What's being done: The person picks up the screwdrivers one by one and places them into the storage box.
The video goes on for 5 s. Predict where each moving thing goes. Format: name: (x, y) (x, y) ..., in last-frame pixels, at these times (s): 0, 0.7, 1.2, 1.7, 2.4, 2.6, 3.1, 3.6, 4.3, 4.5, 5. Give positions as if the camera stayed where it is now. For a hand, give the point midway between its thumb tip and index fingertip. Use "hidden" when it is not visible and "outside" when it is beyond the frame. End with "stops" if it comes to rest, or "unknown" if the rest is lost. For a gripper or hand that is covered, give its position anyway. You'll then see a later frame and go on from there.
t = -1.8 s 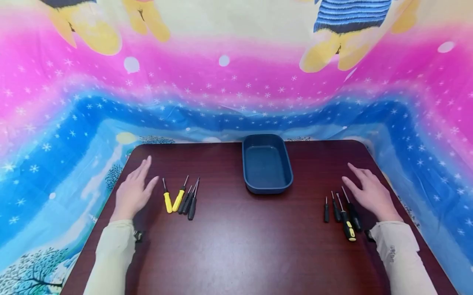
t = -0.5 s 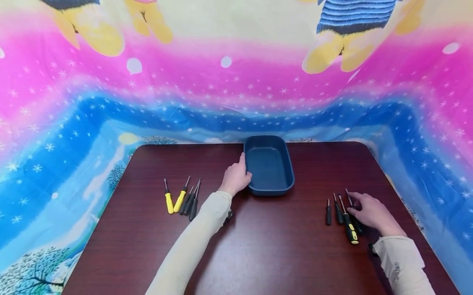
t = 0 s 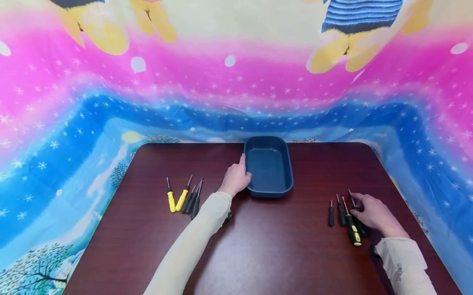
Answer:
large black screwdriver: (357, 216) (357, 214) (345, 196) (317, 173) (283, 159) (278, 158) (266, 157) (257, 161) (254, 165) stops
right hand: (355, 204) (355, 201) (343, 177) (318, 157) (284, 145) (279, 143) (268, 144) (258, 149) (254, 152) (254, 152) (252, 155)

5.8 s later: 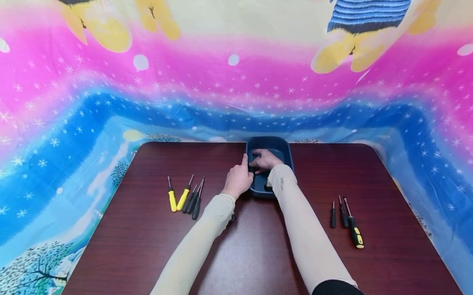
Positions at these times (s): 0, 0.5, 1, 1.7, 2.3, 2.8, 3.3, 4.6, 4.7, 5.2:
black and yellow screwdriver: (353, 225) (353, 225) (353, 225) (353, 225) (353, 225) (354, 225) (354, 224) (333, 187) (326, 183) (300, 166)
right hand: (253, 158) (255, 156) (264, 146) (316, 165) (353, 199) (349, 213) (352, 214) (333, 176) (328, 172) (300, 156)

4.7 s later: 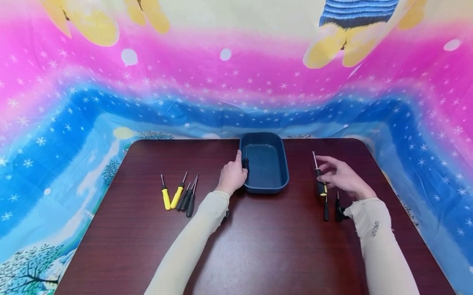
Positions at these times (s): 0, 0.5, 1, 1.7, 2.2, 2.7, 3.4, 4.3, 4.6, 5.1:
black and yellow screwdriver: (319, 178) (293, 162) (271, 152) (257, 153) (256, 157) (254, 162) stops
right hand: (321, 167) (293, 152) (271, 142) (258, 143) (257, 148) (255, 152) stops

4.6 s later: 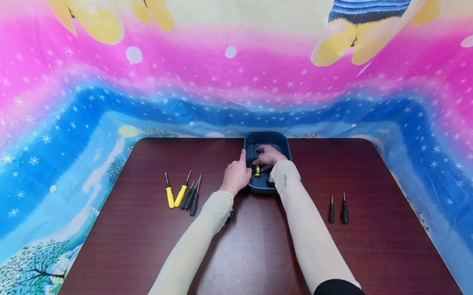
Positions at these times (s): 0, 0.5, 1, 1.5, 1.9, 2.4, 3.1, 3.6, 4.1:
medium black screwdriver: (344, 210) (344, 210) (344, 210) (344, 210) (344, 210) (344, 210) (345, 209) (344, 208) (331, 191)
right hand: (258, 154) (257, 155) (260, 154) (265, 144) (292, 148) (337, 179) (344, 202) (343, 200) (332, 181)

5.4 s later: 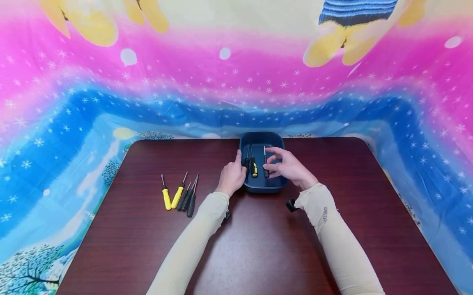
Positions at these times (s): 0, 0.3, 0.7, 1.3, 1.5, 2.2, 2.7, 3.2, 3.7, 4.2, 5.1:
medium black screwdriver: (265, 165) (260, 169) (255, 173) (253, 176) stops
small black screwdriver: (327, 207) (327, 207) (327, 207) (327, 207) (327, 207) (327, 207) (327, 207) (327, 207) (327, 206) (329, 207) (312, 184)
right hand: (267, 157) (261, 162) (257, 167) (254, 171) (254, 172) (263, 166) (305, 167) (334, 189) (329, 200) (328, 202) (311, 179)

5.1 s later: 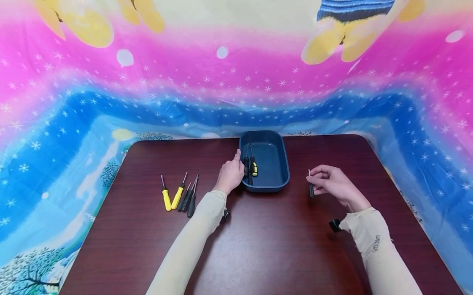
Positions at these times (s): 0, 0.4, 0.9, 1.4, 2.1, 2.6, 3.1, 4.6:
small black screwdriver: (311, 184) (296, 176) (277, 168) (269, 166) (263, 171) (262, 174) (261, 176) (258, 179)
right hand: (311, 178) (296, 169) (278, 162) (269, 161) (264, 165) (263, 169) (262, 174) (289, 151)

